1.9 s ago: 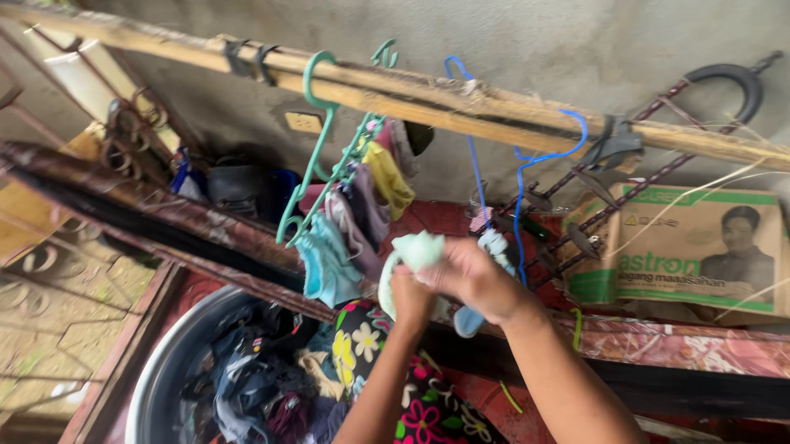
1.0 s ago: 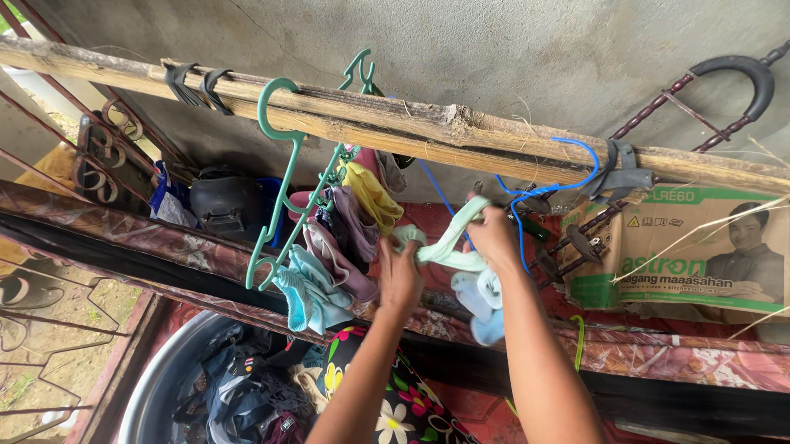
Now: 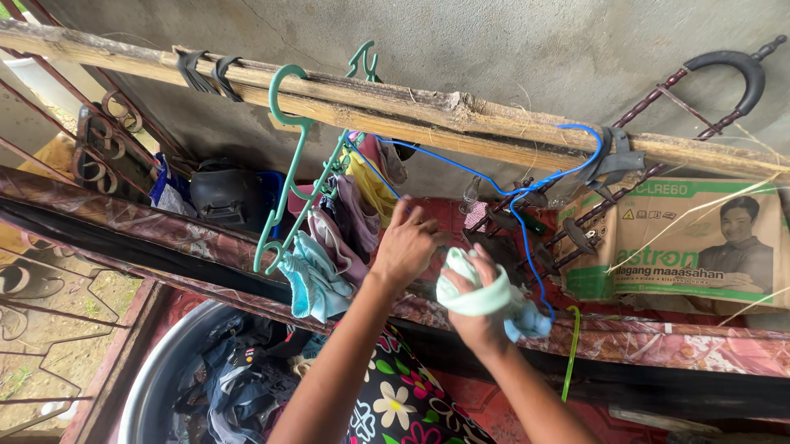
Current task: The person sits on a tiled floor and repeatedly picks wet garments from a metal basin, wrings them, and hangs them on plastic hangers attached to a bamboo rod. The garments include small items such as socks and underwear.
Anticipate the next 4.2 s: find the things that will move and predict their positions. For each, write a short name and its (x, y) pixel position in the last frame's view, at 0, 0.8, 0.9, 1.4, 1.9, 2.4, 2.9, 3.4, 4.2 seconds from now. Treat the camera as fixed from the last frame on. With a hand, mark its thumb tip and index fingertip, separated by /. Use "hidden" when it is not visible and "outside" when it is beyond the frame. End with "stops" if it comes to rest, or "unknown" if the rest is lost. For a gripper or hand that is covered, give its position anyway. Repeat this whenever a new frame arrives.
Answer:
pale green underwear: (474, 286) (482, 291) (479, 294) (492, 239) stops
maroon underwear: hidden (277, 428) (277, 428) (277, 428) (277, 428) (277, 428) (265, 437) outside outside
blue wire hanger: (475, 210) (479, 217) (479, 220) (536, 212) stops
left hand: (436, 244)/(447, 237) (460, 250)/(456, 250) (461, 248)/(455, 247) (421, 291)/(433, 262) outside outside outside outside/(195, 431) outside
right hand: (450, 287)/(448, 271) (447, 351)/(446, 335) (454, 343)/(451, 325) (425, 316)/(429, 300) (303, 417)/(312, 412) (336, 414)/(336, 414) (298, 434)/(298, 417) (226, 440)/(212, 432) outside

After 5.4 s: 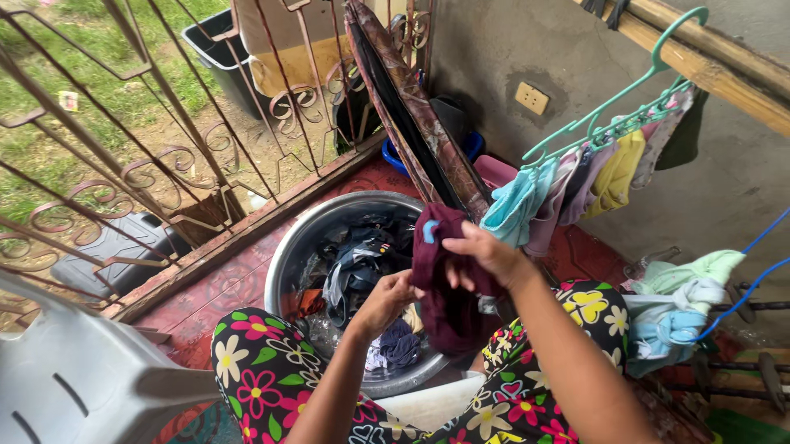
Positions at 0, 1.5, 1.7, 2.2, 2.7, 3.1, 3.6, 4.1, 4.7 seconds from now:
maroon underwear: (447, 281) (421, 267) (425, 273) (406, 284) (435, 270) (460, 268) (501, 259) (650, 213) (723, 209)
left hand: (408, 274)/(426, 265) (353, 245)/(354, 241) (351, 259)/(355, 263) (335, 248)/(341, 239) (434, 259)/(434, 251) (448, 257)/(444, 241) (434, 244)/(438, 233) (505, 301)/(503, 233) (615, 235)/(621, 221)
right hand: (455, 243)/(443, 246) (489, 271)/(490, 261) (493, 255)/(483, 250) (459, 316)/(446, 308) (479, 262)/(417, 279) (488, 259)/(453, 261) (531, 303)/(517, 302) (648, 204)/(636, 211) (725, 229)/(739, 203)

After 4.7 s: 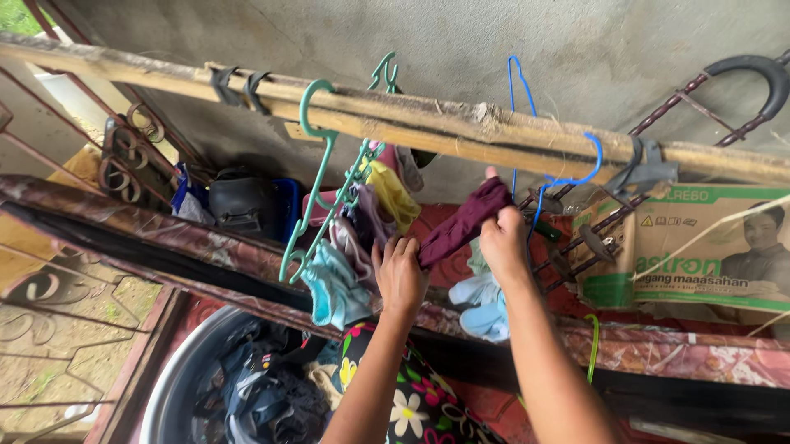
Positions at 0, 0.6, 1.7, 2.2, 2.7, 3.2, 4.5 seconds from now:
maroon underwear: (464, 223) (469, 206) (474, 220) (494, 254) (501, 281) (519, 280) (478, 278)
blue wire hanger: (533, 179) (524, 166) (493, 206) (520, 227) (536, 243) (533, 242) (521, 225)
left hand: (423, 262)/(418, 247) (449, 230)/(435, 211) (435, 244)/(415, 220) (493, 278)/(489, 268) (483, 257)/(476, 259) (522, 261)/(514, 260) (476, 301)/(472, 291)
right hand: (488, 212)/(482, 184) (512, 169)/(514, 163) (467, 233)/(472, 218) (478, 286)/(485, 268) (503, 314)/(495, 301) (477, 337)/(471, 323) (488, 291)/(488, 249)

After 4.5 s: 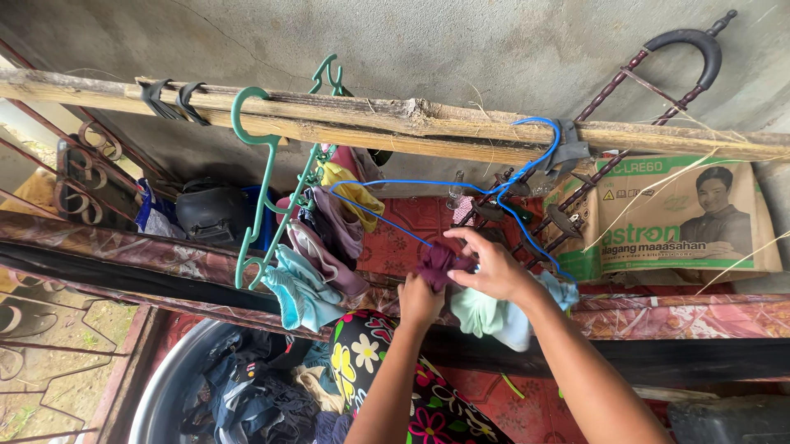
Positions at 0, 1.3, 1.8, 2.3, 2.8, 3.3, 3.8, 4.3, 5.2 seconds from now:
maroon underwear: (443, 264) (448, 254) (437, 260) (443, 242) (444, 248) (452, 251) (449, 230) stops
dark teal underwear: (317, 356) (317, 356) (317, 356) (317, 356) (317, 356) (317, 356) (317, 356) (317, 356) (342, 368)
left hand: (446, 286)/(441, 277) (458, 271)/(441, 264) (444, 268)/(432, 258) (446, 268)/(434, 257) (441, 275)/(435, 258) (439, 282)/(436, 261) (419, 318)/(409, 289) outside outside
right hand: (450, 276)/(446, 235) (454, 232)/(453, 230) (429, 259)/(438, 244) (438, 252)/(454, 226) (430, 257)/(445, 236) (445, 257)/(448, 230) (449, 222)/(464, 203) (312, 406)/(311, 400) (349, 386)/(346, 380)

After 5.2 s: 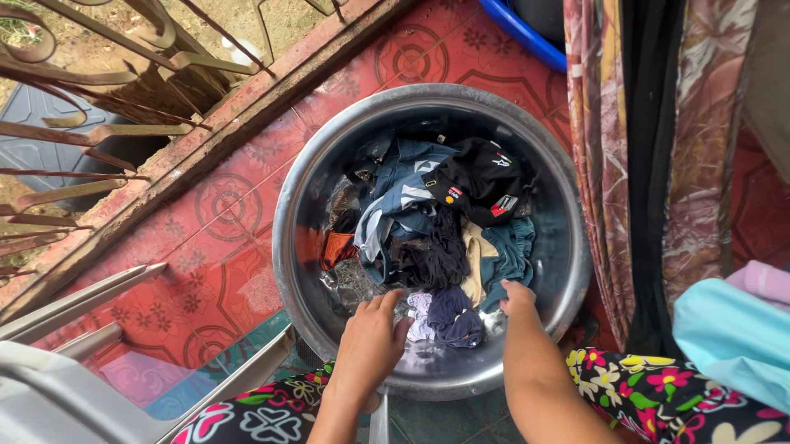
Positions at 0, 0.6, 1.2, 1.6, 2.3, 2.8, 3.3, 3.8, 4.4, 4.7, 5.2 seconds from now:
dark teal underwear: (509, 259) (552, 345) outside outside outside outside outside outside outside outside outside
left hand: (408, 321)/(398, 292) (533, 437)/(527, 360) outside unknown
right hand: (504, 285)/(503, 274) (603, 381)/(564, 343) unknown

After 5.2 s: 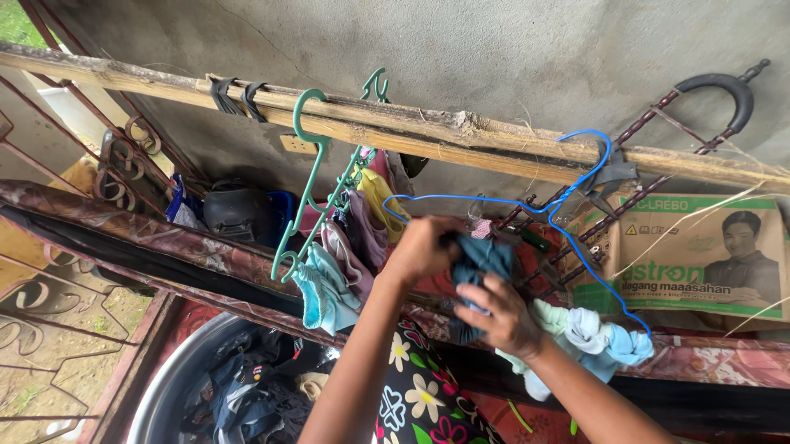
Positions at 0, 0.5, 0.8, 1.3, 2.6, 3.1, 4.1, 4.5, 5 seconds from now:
dark teal underwear: (481, 274) (484, 291) (471, 297) (469, 298) (483, 277) (485, 289) (434, 226) hidden hidden
blue wire hanger: (525, 241) (529, 250) (534, 251) (531, 249) (537, 239) (538, 243) (500, 235) hidden hidden
left hand: (456, 248)/(464, 234) (479, 308)/(470, 261) (465, 284)/(468, 262) (468, 264)/(469, 259) (468, 251)/(468, 241) (481, 259)/(469, 241) (331, 376)/(333, 356) outside outside
right hand: (469, 321)/(459, 308) (440, 333)/(433, 323) (441, 341)/(438, 335) (446, 355)/(436, 348) (467, 274)/(473, 269) (495, 290)/(491, 284) (388, 334)/(377, 334) (328, 409)/(336, 409) (327, 422)/(317, 423)

